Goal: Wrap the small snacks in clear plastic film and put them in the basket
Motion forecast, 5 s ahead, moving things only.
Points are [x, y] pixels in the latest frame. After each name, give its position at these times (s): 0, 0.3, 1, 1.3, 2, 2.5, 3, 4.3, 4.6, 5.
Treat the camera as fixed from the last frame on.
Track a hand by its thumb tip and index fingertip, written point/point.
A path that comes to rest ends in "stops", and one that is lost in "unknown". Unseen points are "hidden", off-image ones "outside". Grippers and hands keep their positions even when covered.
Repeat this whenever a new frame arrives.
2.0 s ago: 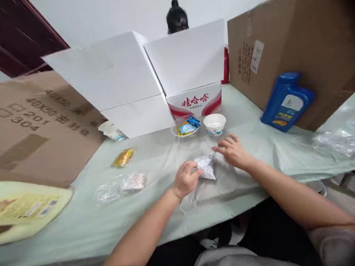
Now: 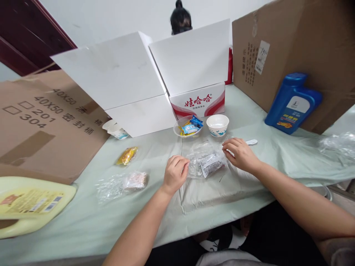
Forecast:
silver-white snack packet: [211, 164] [211, 164] [211, 164] [206, 164] [181, 126] stops
clear plastic film: [202, 162] [206, 178] [207, 183] [206, 183] [202, 171] [197, 174] [195, 176] [205, 172] [204, 166] [203, 165]
left hand: [187, 163]/[191, 164] [198, 208]/[202, 205] [198, 166]/[201, 160] [203, 173]/[204, 159] [178, 130]/[176, 128] [182, 156]/[178, 153] [167, 151]/[163, 148] [186, 186]/[184, 185] [183, 163]/[180, 161] [180, 161]/[177, 157]
right hand: [225, 151]/[223, 152] [227, 168]/[226, 169] [217, 175]/[211, 151] [215, 175]/[208, 154] [215, 178]/[210, 159] [213, 194]/[207, 165] unknown

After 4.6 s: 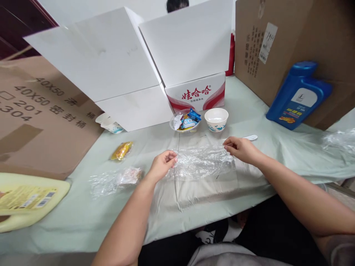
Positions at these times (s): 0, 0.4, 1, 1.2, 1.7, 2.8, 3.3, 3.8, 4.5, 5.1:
clear plastic film: [201, 163] [201, 161] [209, 159] [208, 158] [204, 158] [201, 163] [223, 186] [218, 171] [211, 166] [206, 164]
left hand: [179, 159]/[177, 157] [176, 157]/[174, 152] [200, 179]/[202, 162] unknown
right hand: [226, 147]/[223, 147] [224, 147]/[222, 144] [236, 141]/[233, 137] [224, 154]/[221, 147] [231, 164]/[231, 168] [227, 156]/[229, 156] [240, 194]/[233, 195] [215, 143]/[211, 147] [211, 168]/[204, 163] [215, 177]/[214, 179]

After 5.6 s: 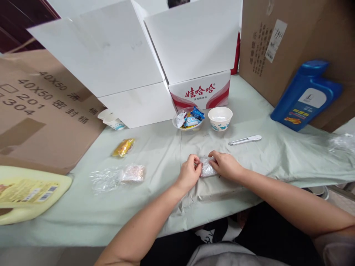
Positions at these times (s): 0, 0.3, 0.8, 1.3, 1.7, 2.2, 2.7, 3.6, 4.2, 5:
orange cracker packet: [134, 173] [134, 173] [134, 173] [134, 173] [134, 173] [134, 173] [136, 173] [208, 164] [200, 160] [199, 164]
clear plastic film: [206, 167] [210, 167] [205, 165] [215, 112] [219, 116] stops
clear plastic film: [114, 178] [114, 178] [114, 178] [114, 178] [114, 178] [117, 184] [133, 173] [206, 159] [200, 158] [200, 166]
white utility knife: [246, 140] [246, 140] [246, 140] [246, 140] [246, 140] [242, 140] [234, 146] [220, 152] [251, 144] [251, 144]
left hand: [200, 164]/[199, 163] [206, 171]/[209, 171] [205, 172]/[206, 163] [197, 166]/[197, 160] [174, 159]/[172, 153] [118, 177]/[103, 178] [136, 173]/[131, 174] [195, 168]/[201, 167] [170, 155]/[167, 153] [184, 195]/[183, 194]
right hand: [211, 161]/[210, 156] [210, 162]/[210, 159] [212, 171]/[207, 171] [217, 116]/[217, 113] [216, 121]/[218, 117] [244, 144]/[246, 138] [245, 147]/[240, 143] [233, 150]/[223, 148] [226, 153]/[223, 155] [219, 191]/[213, 186]

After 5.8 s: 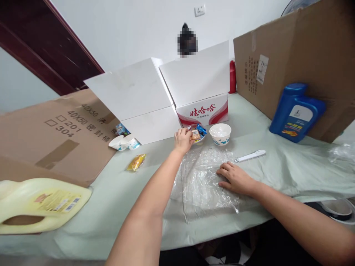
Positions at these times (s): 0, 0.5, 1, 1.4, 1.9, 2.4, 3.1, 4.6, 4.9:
clear plastic film: [203, 180] [209, 179] [205, 189] [206, 183] [205, 181] [206, 182] [205, 182] [201, 177] [201, 178]
left hand: [194, 139]/[193, 136] [189, 203]/[190, 191] [178, 197]/[178, 200] [183, 178]/[182, 175] [176, 175]/[176, 170] [186, 180]/[180, 179] [175, 172]/[172, 169] [173, 175]/[169, 177] [171, 183]/[168, 179]
right hand: [219, 183]/[217, 174] [240, 224]/[222, 202] [229, 183]/[229, 186] [230, 171]/[227, 165] [229, 170]/[227, 166] [229, 171]/[228, 167] [229, 171]/[227, 168] [234, 199]/[223, 184] [234, 198]/[223, 184]

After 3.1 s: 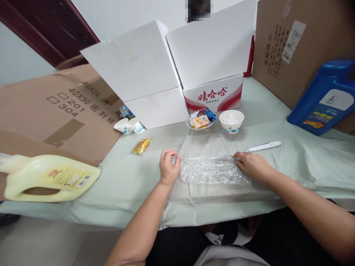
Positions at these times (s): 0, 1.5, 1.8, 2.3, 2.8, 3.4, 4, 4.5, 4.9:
clear plastic film: [211, 169] [207, 165] [207, 165] [213, 168] [212, 166] [210, 164] [210, 166] [226, 176] [227, 178]
left hand: [181, 158]/[178, 155] [179, 160]/[175, 162] [177, 169]/[173, 164] [187, 188]/[188, 183] [178, 177]/[182, 178] [180, 164]/[180, 160] [185, 164]/[186, 160] [223, 211]/[234, 198] [219, 202]/[224, 180]
right hand: [238, 160]/[235, 157] [242, 188]/[231, 173] [242, 187]/[231, 173] [249, 185]/[248, 187] [255, 179]/[252, 185] [240, 157]/[238, 154] [241, 172]/[238, 174] [233, 178]/[233, 181] [216, 161]/[217, 159]

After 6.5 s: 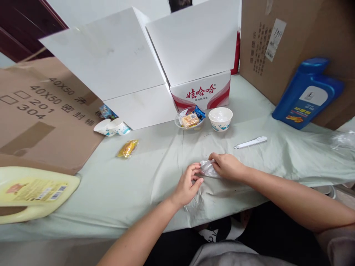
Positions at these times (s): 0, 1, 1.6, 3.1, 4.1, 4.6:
yellow snack packet: [128, 149] [128, 149] hidden [204, 171] [210, 163] [200, 158]
clear plastic film: [208, 169] [215, 165] [210, 146] [220, 116] stops
clear plastic film: [126, 150] [126, 150] hidden [204, 169] [208, 161] [205, 157]
white utility knife: [251, 143] [251, 143] [251, 143] [242, 153] [262, 145] [262, 145]
left hand: [202, 178]/[200, 167] [205, 183]/[214, 173] [143, 149]/[138, 142] [201, 177]/[199, 167] [198, 170]/[194, 174] [180, 163]/[182, 154]
right hand: [213, 162]/[210, 159] [220, 157]/[216, 154] [217, 145]/[209, 146] [245, 152]/[242, 154] [214, 156]/[215, 158] [231, 146]/[227, 146]

